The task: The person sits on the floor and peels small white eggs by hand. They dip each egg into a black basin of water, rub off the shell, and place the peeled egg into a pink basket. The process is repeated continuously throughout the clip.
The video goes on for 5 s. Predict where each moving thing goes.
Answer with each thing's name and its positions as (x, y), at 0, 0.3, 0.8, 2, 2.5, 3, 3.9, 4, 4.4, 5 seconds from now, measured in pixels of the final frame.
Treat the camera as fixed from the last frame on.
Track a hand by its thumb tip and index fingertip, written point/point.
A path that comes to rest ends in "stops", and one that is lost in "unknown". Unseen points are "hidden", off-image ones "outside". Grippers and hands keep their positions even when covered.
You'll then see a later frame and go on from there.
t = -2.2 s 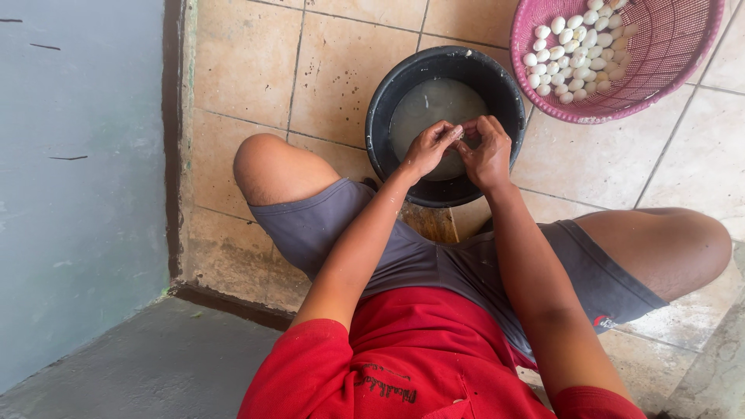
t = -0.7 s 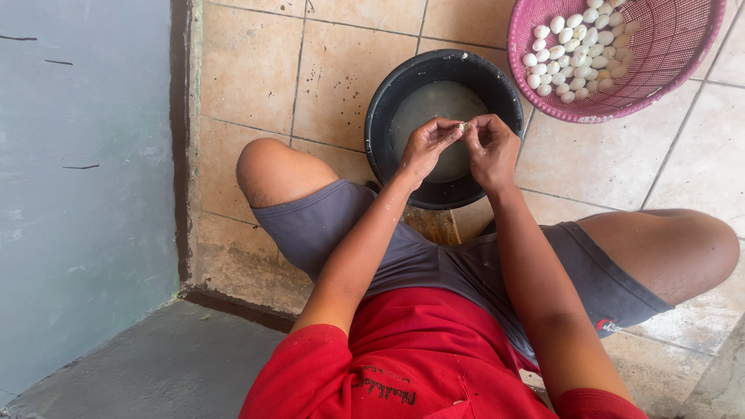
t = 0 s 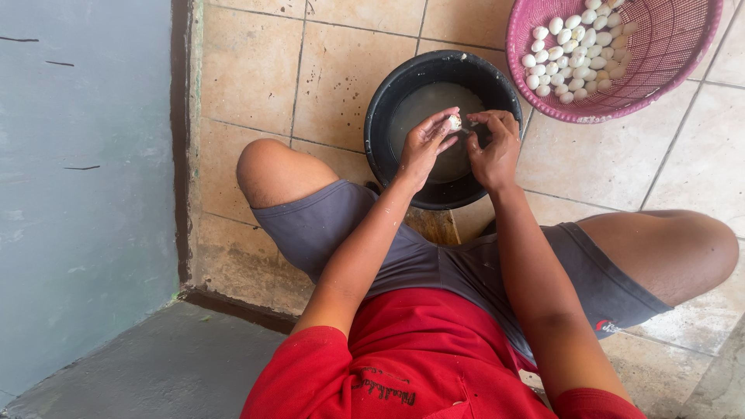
left hand: (448, 124)/(457, 112) (454, 128)/(458, 117) (449, 118)/(460, 112) (444, 119)/(449, 117) (450, 121)/(463, 124) (443, 116)/(456, 107) (447, 121)/(456, 107) (449, 122)/(456, 107) (440, 124)/(451, 113) (441, 142)/(441, 147)
right hand: (473, 133)/(473, 119) (465, 130)/(469, 130) (476, 122)/(476, 126) (458, 132)/(465, 119) (466, 126)/(469, 128) (477, 121)/(475, 123) (485, 115)/(484, 119) (480, 124)/(483, 113) (475, 123)/(474, 124) (441, 185)/(445, 172)

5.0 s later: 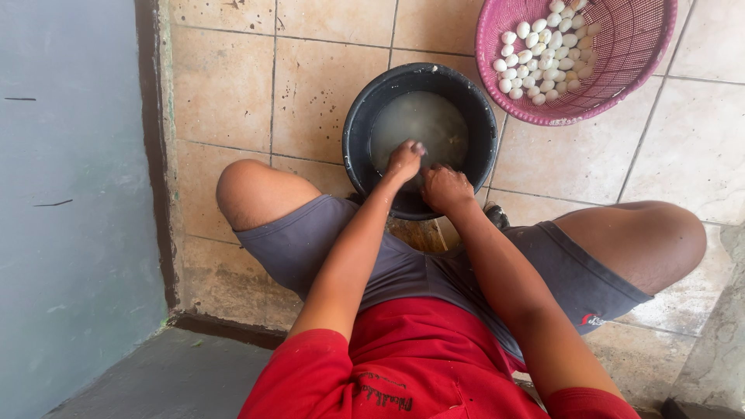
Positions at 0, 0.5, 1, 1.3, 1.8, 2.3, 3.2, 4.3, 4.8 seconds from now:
left hand: (421, 145)/(421, 150) (447, 127)/(450, 122) (411, 182)/(413, 179) (414, 186)/(420, 185) (425, 185)/(423, 185) (420, 187)/(417, 190) (437, 136)/(447, 148) (457, 155)/(455, 136) (445, 134)/(460, 118)
right hand: (424, 189)/(427, 175) (426, 188)/(435, 168) (424, 188)/(423, 175) (430, 192)/(430, 188) (428, 194)/(433, 183) (431, 192)/(431, 189) (442, 157)/(447, 134) (462, 153)/(469, 151) (469, 144)/(468, 145)

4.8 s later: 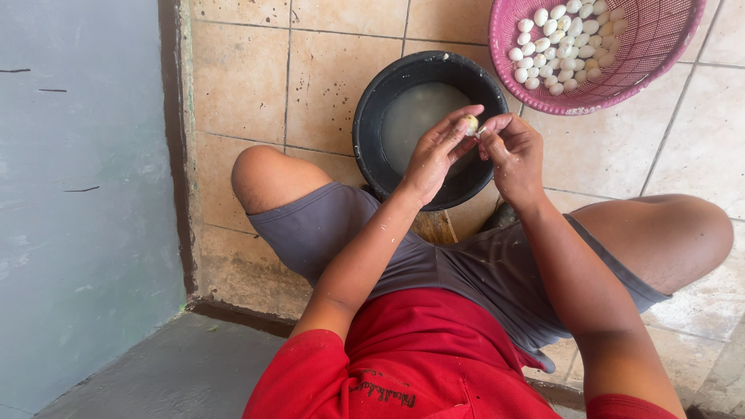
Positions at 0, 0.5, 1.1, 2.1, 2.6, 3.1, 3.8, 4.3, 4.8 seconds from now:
small quail egg: (469, 125) (465, 131) (469, 130) (468, 122) (455, 118) (468, 126) (455, 130) (463, 126) (462, 127)
left hand: (461, 122)/(477, 106) (470, 140)/(469, 121) (462, 131)/(474, 116) (453, 121)/(470, 108) (456, 123)/(458, 102) (461, 129)/(475, 110) (464, 146)/(463, 116) (456, 130)/(469, 117) (455, 132)/(467, 113)
right hand: (485, 132)/(484, 133) (476, 135)/(481, 130) (481, 129)/(489, 127) (479, 128)/(479, 131) (477, 135)/(477, 122) (479, 131)/(485, 133) (465, 137)/(470, 126) (487, 125)/(488, 125) (476, 128)/(478, 121)

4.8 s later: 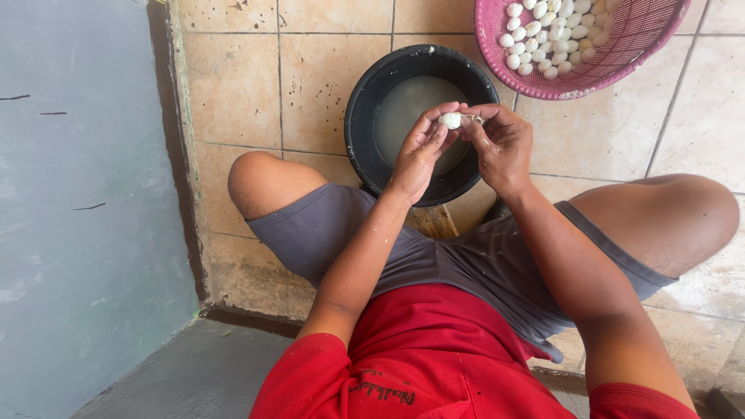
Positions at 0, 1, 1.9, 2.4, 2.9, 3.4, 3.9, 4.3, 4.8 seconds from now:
left hand: (444, 125)/(455, 105) (430, 119)/(434, 119) (515, 51)/(512, 29) (416, 179)/(417, 161) (424, 178)/(427, 173) (440, 142)/(443, 133) (432, 144)/(434, 143) (445, 185)/(444, 185) (439, 184)/(442, 179)
right hand: (465, 120)/(466, 113) (464, 133)/(461, 122) (447, 187)/(448, 172) (434, 184)/(437, 165) (435, 181)/(437, 162) (434, 171)/(437, 162) (436, 173)/(441, 163) (448, 169)/(443, 153) (440, 176)/(437, 165)

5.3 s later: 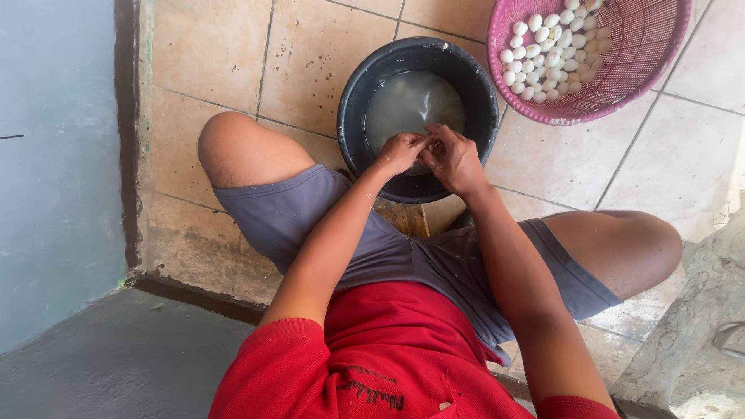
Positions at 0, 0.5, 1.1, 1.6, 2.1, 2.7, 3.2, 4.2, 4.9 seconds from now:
small quail egg: hidden (436, 131) (443, 121) (446, 111) (455, 114) (461, 121) (463, 121) (457, 113) (446, 118)
speckled quail egg: hidden hidden hidden (415, 123) (425, 128) (430, 135) hidden hidden hidden
left hand: (433, 136)/(426, 152) (435, 121)/(438, 134) (428, 118)/(440, 125) (447, 119)/(444, 113) (451, 118)/(457, 118) (461, 126)/(469, 115) (464, 113)/(480, 102) (455, 119)/(464, 107) (450, 119)/(448, 116)
right hand: (425, 157)/(429, 128) (440, 137)/(435, 122) (445, 129)/(446, 112) (455, 124)/(457, 118) (465, 121)/(467, 118) (474, 117)/(480, 118) (479, 117)/(478, 119) (473, 121)/(473, 120) (458, 123)/(464, 121)

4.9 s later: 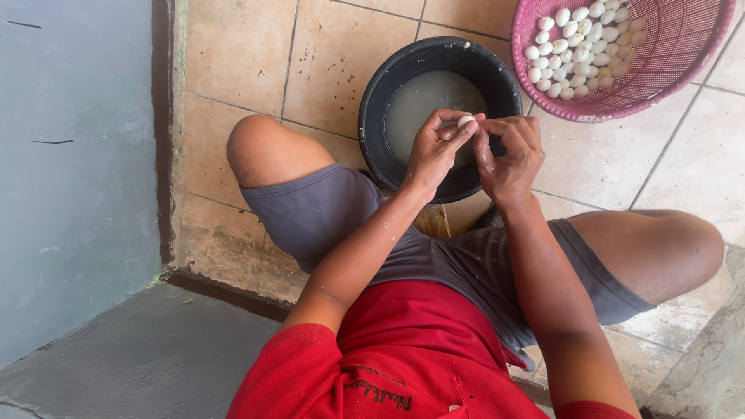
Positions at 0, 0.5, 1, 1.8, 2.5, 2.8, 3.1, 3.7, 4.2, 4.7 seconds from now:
left hand: (470, 123)/(469, 120) (461, 119)/(478, 114) (471, 136)/(472, 122) (456, 119)/(466, 101) (422, 164)/(422, 160) (434, 163)/(429, 158) (488, 131)/(476, 120) (441, 185)/(438, 181) (447, 177)/(441, 181) (448, 130)/(462, 134)
right hand: (478, 128)/(484, 126) (503, 122)/(501, 125) (479, 132)/(484, 130) (499, 123)/(498, 126) (461, 170)/(461, 153) (454, 173)/(458, 152) (449, 185)/(460, 170) (454, 172)/(461, 159) (454, 163)/(459, 158) (451, 161)/(456, 126)

